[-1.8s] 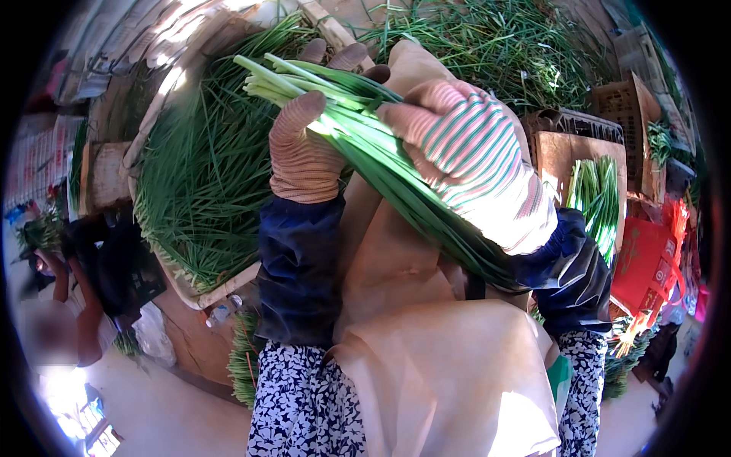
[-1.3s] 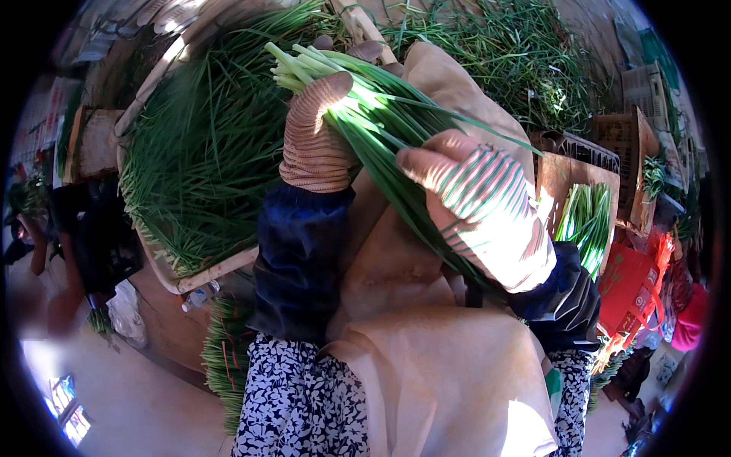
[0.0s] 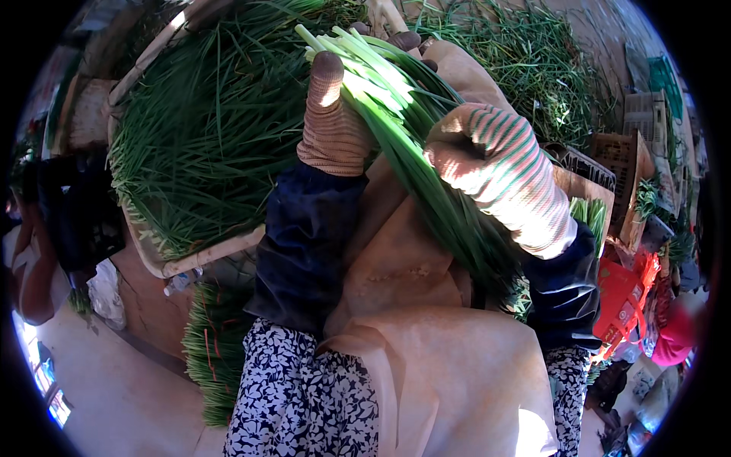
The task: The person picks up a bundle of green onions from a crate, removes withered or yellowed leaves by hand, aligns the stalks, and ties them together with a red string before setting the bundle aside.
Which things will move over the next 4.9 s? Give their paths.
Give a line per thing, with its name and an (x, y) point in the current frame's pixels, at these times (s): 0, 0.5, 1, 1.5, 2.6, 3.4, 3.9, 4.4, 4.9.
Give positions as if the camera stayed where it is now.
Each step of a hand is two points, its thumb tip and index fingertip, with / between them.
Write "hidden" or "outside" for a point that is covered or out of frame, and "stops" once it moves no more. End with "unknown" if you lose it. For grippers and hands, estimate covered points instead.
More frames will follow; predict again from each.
bunch of trimmed green onions: (417, 143) (413, 133) (445, 161) (418, 168) (445, 154) (447, 154) (401, 92) (461, 111) (443, 153)
left hand: (324, 58)/(375, 26) (364, 69)/(385, 58) (348, 80)/(382, 54) (345, 62)/(395, 48) (413, 91)/(414, 68) (412, 83)/(412, 59) (392, 101)/(398, 87) (368, 62)/(416, 70) (368, 67)/(396, 54)
right hand: (436, 153)/(438, 145) (430, 192)/(432, 183) (601, 59)/(600, 37) (419, 114)/(396, 80) (408, 50)/(403, 55) (488, 122)/(464, 67) (395, 116)/(408, 81) (451, 198)/(455, 176) (591, 45)/(595, 20)

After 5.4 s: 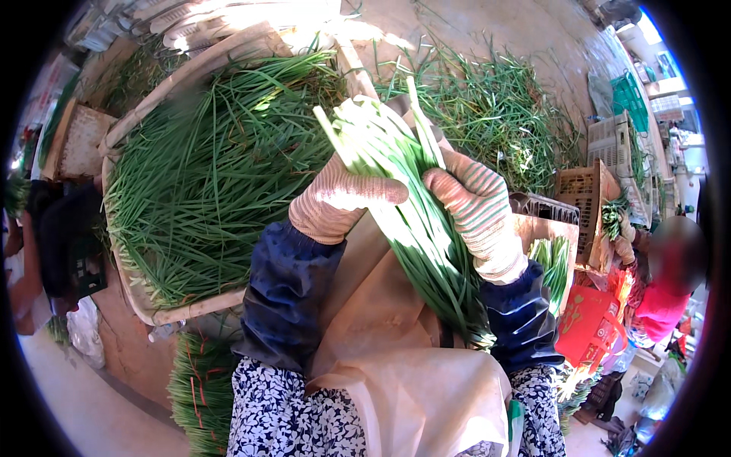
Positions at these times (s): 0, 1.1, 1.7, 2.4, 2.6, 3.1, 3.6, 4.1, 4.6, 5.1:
bunch of trimmed green onions: (417, 217) (424, 237) (459, 210) (563, 287) (548, 284) (544, 280) (546, 287) (538, 279) (535, 300) (532, 297)
left hand: (402, 194)/(418, 130) (390, 148)/(400, 130) (447, 88)/(448, 65) (533, 247)/(533, 223) (531, 243)/(529, 224) (534, 158)/(530, 149) (569, 264)/(572, 254) (508, 316)/(508, 308) (508, 288)/(546, 295) (519, 278)/(536, 295)
right hand: (430, 176)/(420, 149) (332, 128)/(367, 66) (435, 255)/(485, 176) (555, 309)/(576, 290) (538, 304)/(558, 289) (536, 300)/(555, 288) (537, 307)/(556, 290) (532, 313)/(556, 293) (522, 317)/(551, 301) (561, 288)/(571, 286)

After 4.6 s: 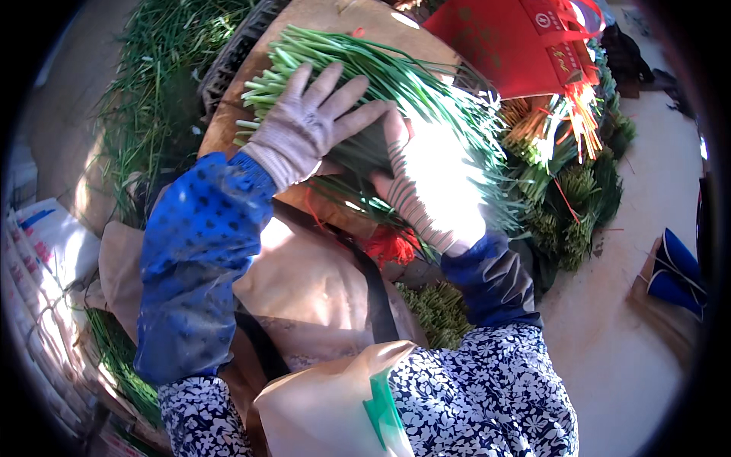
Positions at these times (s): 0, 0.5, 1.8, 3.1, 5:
bunch of trimmed green onions: (371, 131) (365, 133) (378, 135) (365, 158) (305, 174)
left hand: (334, 161)/(378, 104) (320, 143)/(364, 124) (335, 144)/(374, 73) (377, 81)/(362, 55) (187, 433)/(177, 436)
right hand: (383, 174)/(385, 111) (385, 65)/(402, 38) (394, 58)/(394, 43) (354, 136)/(392, 58) (415, 48)/(418, 20)

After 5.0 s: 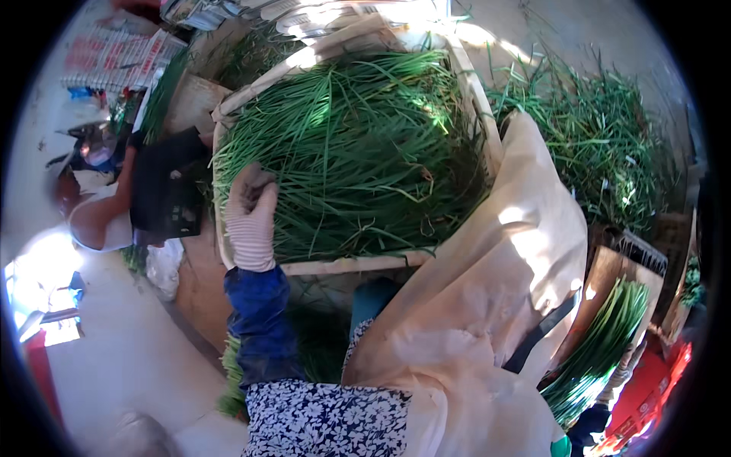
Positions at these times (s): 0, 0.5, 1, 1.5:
handful of untrimmed green onions: (360, 80) (359, 77) (379, 70) (374, 49)
left hand: (271, 185)/(256, 164) (333, 82)/(315, 79) (416, 71)/(403, 50) (399, 53)/(395, 34)
right hand: (633, 350)/(643, 342) (609, 309)/(623, 285) (586, 299)/(596, 276) (592, 312)/(600, 294)

